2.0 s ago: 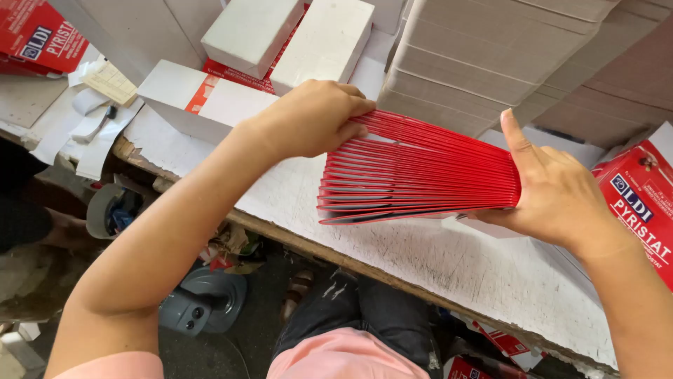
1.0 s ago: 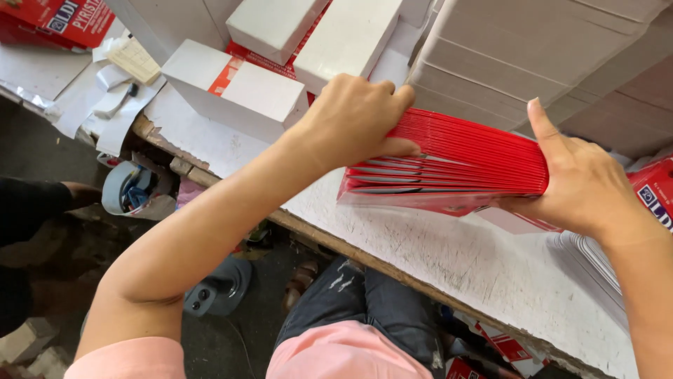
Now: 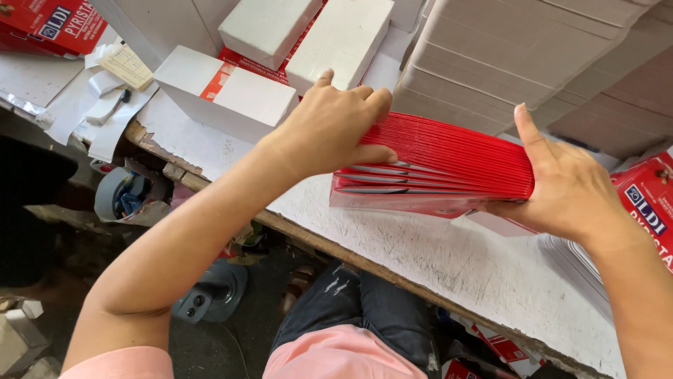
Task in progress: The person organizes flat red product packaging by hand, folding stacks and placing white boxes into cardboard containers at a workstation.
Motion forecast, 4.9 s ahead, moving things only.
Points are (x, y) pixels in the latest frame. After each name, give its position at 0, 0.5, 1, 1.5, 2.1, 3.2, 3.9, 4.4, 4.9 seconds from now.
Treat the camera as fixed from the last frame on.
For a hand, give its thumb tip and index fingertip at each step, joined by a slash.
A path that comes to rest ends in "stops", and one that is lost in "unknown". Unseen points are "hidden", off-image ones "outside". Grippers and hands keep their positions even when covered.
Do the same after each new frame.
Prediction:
stack of flat red cartons: (433, 166) (430, 155) (436, 151) (433, 148) (432, 147) (431, 145) stops
left hand: (396, 161)/(376, 113) (345, 101)/(351, 95) (358, 159)/(361, 152) (357, 168)/(359, 161) (375, 161)/(365, 159) (386, 177)/(351, 158) (353, 173)/(355, 169) (370, 171)/(356, 164) (361, 169)/(356, 166)

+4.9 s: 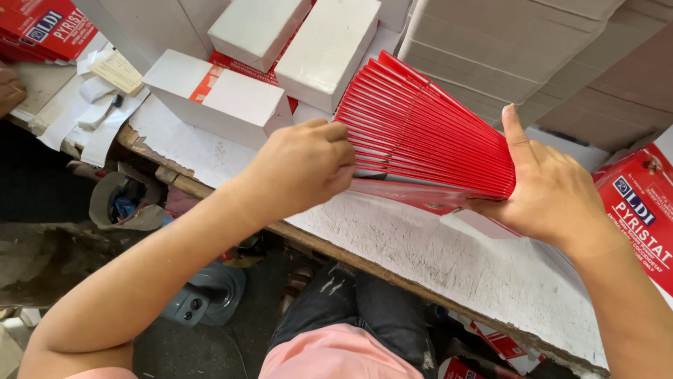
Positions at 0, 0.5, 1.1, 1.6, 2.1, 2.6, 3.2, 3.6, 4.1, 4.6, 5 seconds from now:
stack of flat red cartons: (421, 139) (417, 142) (416, 149) (417, 153) (421, 157) (420, 162) (418, 156) (416, 163) (414, 205) (421, 239) (424, 263)
left hand: (350, 168)/(346, 165) (323, 135)/(314, 129) (424, 290)/(444, 198) (351, 156)/(354, 136) (433, 244)/(468, 139) (420, 215)/(466, 130) (411, 194)/(422, 96) (354, 206)/(397, 96) (347, 205)/(353, 161) (351, 245)/(370, 188) (345, 281)/(368, 240)
right hand: (458, 210)/(518, 106) (457, 213)/(521, 111) (462, 217)/(510, 119) (458, 218)/(508, 125) (462, 227)/(523, 122) (461, 232)/(521, 125) (460, 223)/(513, 112) (459, 233)/(510, 120) (458, 229)/(496, 161) (459, 260)/(521, 212) (476, 302)/(542, 272)

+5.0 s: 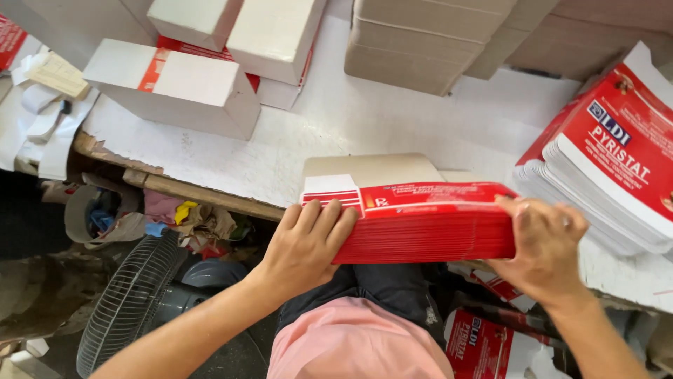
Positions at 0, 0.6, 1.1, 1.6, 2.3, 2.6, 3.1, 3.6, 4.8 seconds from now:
stack of flat red cartons: (410, 219) (398, 224) (400, 227) (450, 173) (424, 125) (424, 133) (451, 199) (477, 228) (472, 168)
left hand: (334, 252)/(349, 206) (331, 251)/(340, 228) (336, 263)/(350, 234) (341, 198)/(357, 124) (417, 164)/(431, 75) (429, 186)/(435, 75) (421, 209)/(440, 176) (468, 358)/(470, 279) (393, 201)/(408, 100)
right hand: (468, 248)/(527, 206) (439, 254)/(489, 249) (451, 254)/(505, 238) (513, 215)/(589, 96) (500, 188)/(522, 79) (500, 188)/(516, 81) (457, 265)/(463, 232) (470, 253)/(550, 197) (464, 227)/(492, 87)

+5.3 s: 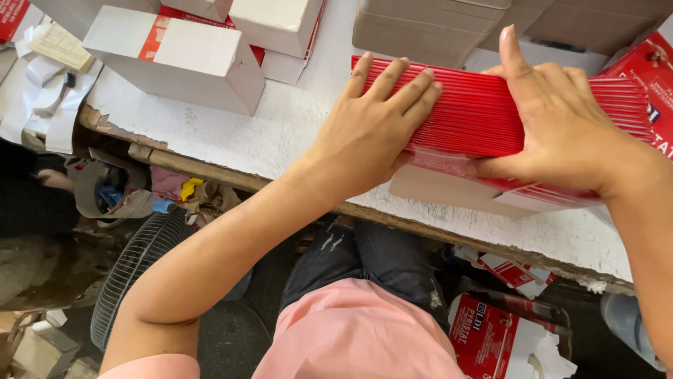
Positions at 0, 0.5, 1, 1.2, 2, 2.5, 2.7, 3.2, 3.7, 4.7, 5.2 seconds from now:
stack of flat red cartons: (492, 128) (491, 124) (479, 125) (477, 127) (479, 135) (483, 151) (489, 150) (518, 139) (453, 135) (448, 41) (453, 33)
left hand: (409, 156)/(436, 83) (397, 196)/(401, 131) (379, 151)/(339, 52) (385, 137)/(349, 58) (384, 154)/(355, 66) (384, 190)/(343, 74) (387, 196)/(343, 79) (416, 169)/(385, 124) (489, 145)/(429, 120) (421, 41)/outside (424, 62)/outside
right hand: (480, 178)/(512, 33) (478, 167)/(514, 14) (478, 148)/(495, 19) (475, 146)/(481, 39) (474, 159)/(488, 36) (463, 205)/(485, 71) (461, 212)/(484, 77) (487, 153)/(568, 19) (485, 171)/(546, 102) (526, 204)/(579, 164) (483, 197)/(526, 160)

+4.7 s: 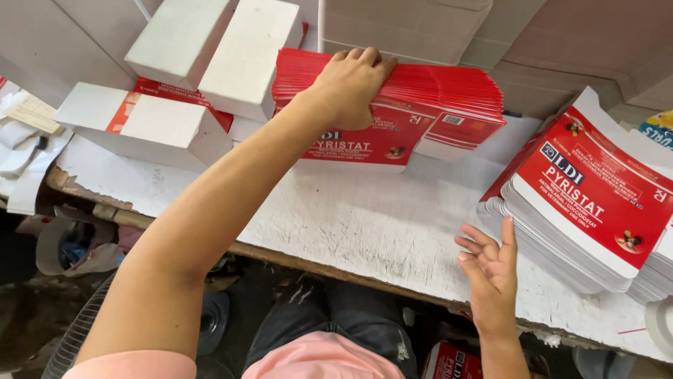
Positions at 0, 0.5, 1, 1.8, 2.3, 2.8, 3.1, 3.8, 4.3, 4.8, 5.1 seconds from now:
left hand: (360, 111)/(391, 55) (364, 129)/(390, 50) (392, 146)/(387, 55) (391, 144)/(388, 56) (390, 142)/(386, 55) (392, 143)/(387, 55) (393, 144)/(388, 55) (393, 144)/(387, 56) (392, 145)/(388, 55) (395, 145)/(390, 55) (387, 139)/(395, 56)
right hand: (464, 258)/(508, 219) (430, 248)/(465, 213) (420, 252)/(448, 218) (424, 250)/(438, 225) (425, 249)/(447, 218) (426, 247)/(441, 222) (425, 248)/(448, 219) (425, 247)/(436, 223) stops

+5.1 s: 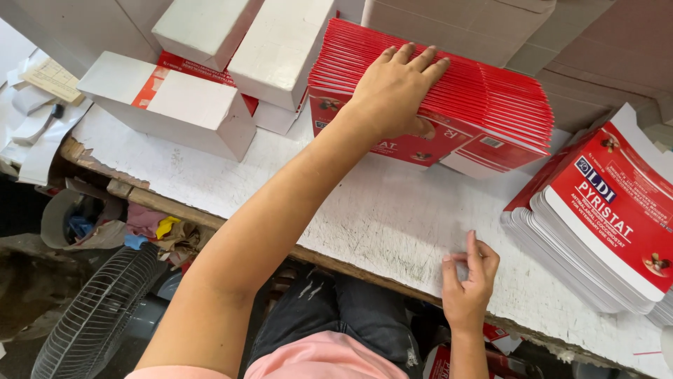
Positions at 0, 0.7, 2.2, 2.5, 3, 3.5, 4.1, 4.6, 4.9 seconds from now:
stack of flat red cartons: (426, 97) (436, 108) (429, 114) (431, 106) (426, 99) (410, 180) (373, 248) (373, 249) (398, 232)
left hand: (425, 140)/(446, 54) (431, 147)/(447, 53) (345, 127)/(292, 50) (357, 126)/(324, 47) (358, 112)/(348, 56) (337, 201)/(287, 115) (309, 275)/(269, 198) (309, 271)/(301, 222) (323, 243)/(300, 161)
right hand: (446, 257)/(467, 232) (482, 147)/(594, 83) (499, 156)/(591, 117) (504, 164)/(582, 109) (498, 148)/(558, 89) (459, 243)/(558, 182) (425, 310)/(508, 275) (422, 311)/(496, 289) (450, 276)/(536, 249)

